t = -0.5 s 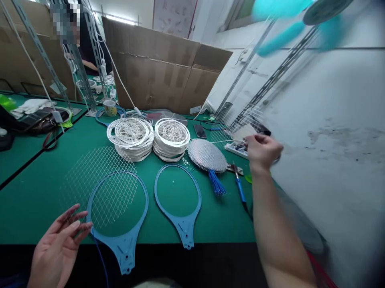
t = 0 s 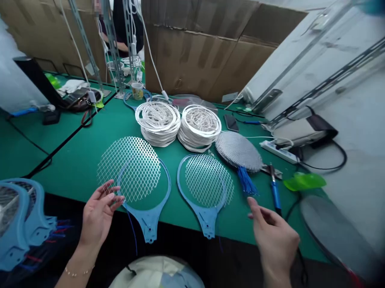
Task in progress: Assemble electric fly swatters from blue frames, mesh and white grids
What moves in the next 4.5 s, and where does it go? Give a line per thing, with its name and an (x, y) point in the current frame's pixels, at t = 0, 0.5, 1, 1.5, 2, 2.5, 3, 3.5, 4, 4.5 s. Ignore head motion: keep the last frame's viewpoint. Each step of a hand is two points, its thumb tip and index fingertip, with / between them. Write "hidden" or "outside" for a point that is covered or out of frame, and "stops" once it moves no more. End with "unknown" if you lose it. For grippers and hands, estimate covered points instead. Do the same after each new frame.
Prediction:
coarse wire mesh with blue lead: (129, 169) (147, 178) (143, 181) (145, 177) (146, 173) stops
coarse wire mesh with blue lead: (209, 181) (209, 181) (209, 181) (209, 181) (207, 177) (207, 183) (198, 183) stops
white plastic lightning grid: (201, 121) (201, 121) (201, 121) (201, 121) (201, 121) (201, 121) (201, 121) (201, 121) (202, 117) (214, 141)
left hand: (115, 190)/(112, 180) (126, 208)/(95, 185) (141, 215)/(115, 184) (139, 209)/(134, 185) (184, 227)/(191, 203) (189, 218)/(186, 196) (190, 213)/(187, 177) unknown
right hand: (241, 195)/(242, 204) (162, 190)/(163, 190) (156, 193)/(158, 194) (164, 185)/(166, 190) (227, 181)/(233, 182) (230, 192)/(226, 192) (219, 190)/(216, 193) (226, 193)/(228, 189) (208, 138)/(209, 125) (228, 165)/(221, 159)

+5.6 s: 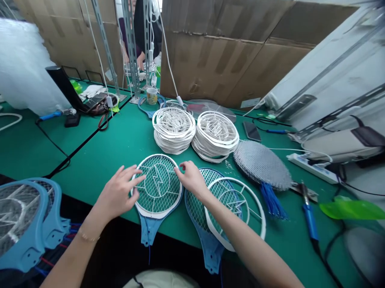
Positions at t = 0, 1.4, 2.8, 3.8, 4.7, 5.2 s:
white plastic lightning grid: (235, 211) (235, 211) (235, 211) (233, 214) (211, 203) (209, 202)
left hand: (137, 187)/(148, 177) (155, 171)/(160, 157) (149, 214)/(157, 176) (165, 200)/(166, 169) (219, 183)/(216, 174) (215, 186)/(212, 180)
right hand: (175, 166)/(178, 167) (156, 196)/(160, 195) (151, 216)/(154, 212) (212, 187)/(213, 179) (221, 170)/(217, 171) (216, 170)/(214, 171)

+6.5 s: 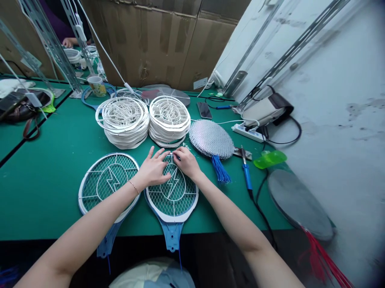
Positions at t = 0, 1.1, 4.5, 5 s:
fine mesh with red lead: (300, 203) (300, 203) (298, 200) (322, 195)
left hand: (170, 173)/(168, 167) (174, 179)/(169, 165) (159, 217)/(162, 197) (160, 214)/(165, 195)
right hand: (173, 155)/(170, 155) (176, 221)/(177, 221) (286, 197)/(310, 196) (360, 208)/(353, 202)

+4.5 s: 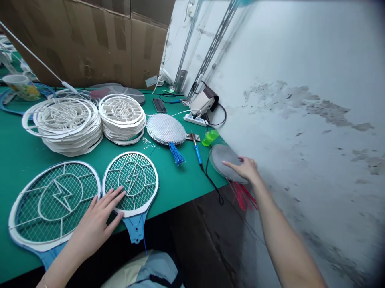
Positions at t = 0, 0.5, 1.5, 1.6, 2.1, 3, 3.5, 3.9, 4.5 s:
fine mesh with red lead: (229, 162) (235, 154) (127, 180) (127, 181) (129, 181) stops
left hand: (123, 211)/(126, 192) (122, 208)/(127, 189) (106, 185)/(104, 174) (104, 181)/(98, 168) (129, 189)/(132, 172) (140, 195)/(140, 168) (139, 203)/(139, 169) (139, 202)/(141, 172) (141, 200)/(143, 174)
right hand: (223, 163)/(236, 158) (252, 156)/(250, 154) (148, 183)/(152, 189) (145, 185)/(150, 191) (146, 183)/(150, 188) (145, 181)/(154, 186) (157, 178)/(159, 182) (159, 191)/(155, 190) (196, 155)/(199, 155)

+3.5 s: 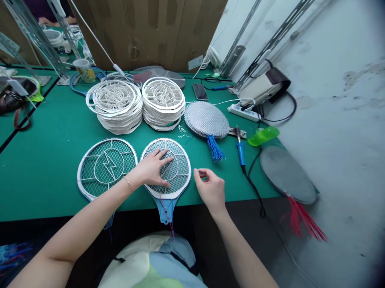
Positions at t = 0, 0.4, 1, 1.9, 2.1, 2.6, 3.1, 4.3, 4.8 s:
blue soldering iron: (240, 151) (240, 151) (240, 146) (184, 146) (181, 147) (180, 146) (176, 145) (219, 198) (217, 197)
right hand: (193, 169)/(194, 173) (195, 183)/(190, 181) (240, 153)/(243, 153) (190, 149)/(188, 144) (187, 149)/(185, 144) (185, 149)/(183, 144) (188, 147)/(181, 144) (231, 202)/(221, 195) (227, 201)/(217, 194)

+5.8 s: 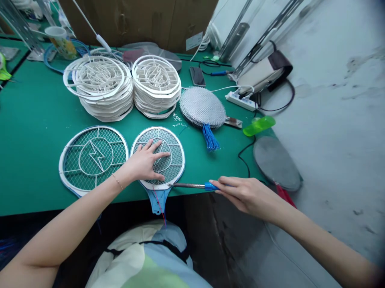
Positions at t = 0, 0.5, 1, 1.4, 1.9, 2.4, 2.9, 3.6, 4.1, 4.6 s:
fine mesh with red lead: (158, 156) (158, 156) (158, 156) (158, 156) (158, 156) (157, 157) (156, 150) (155, 147) stops
blue soldering iron: (210, 186) (253, 163) (237, 144) stops
blue swatter frame: (158, 167) (158, 167) (158, 167) (158, 167) (158, 167) (157, 168) (156, 161) (156, 158) stops
left hand: (167, 180)/(170, 153) (167, 180)/(170, 153) (166, 179)/(172, 156) (165, 179)/(170, 163) (163, 190)/(171, 164) (155, 203)/(170, 168) (157, 199)/(169, 160) (167, 186)/(168, 155) (165, 187)/(168, 156) (164, 193)/(168, 156)
right hand: (221, 190)/(209, 183) (255, 172)/(248, 161) (216, 153)/(219, 143) (162, 215)/(158, 205) (169, 217)/(161, 211) (157, 219)/(153, 223) (159, 210)/(155, 214) (167, 207)/(160, 203) (162, 207)/(156, 205) (158, 213)/(155, 211)

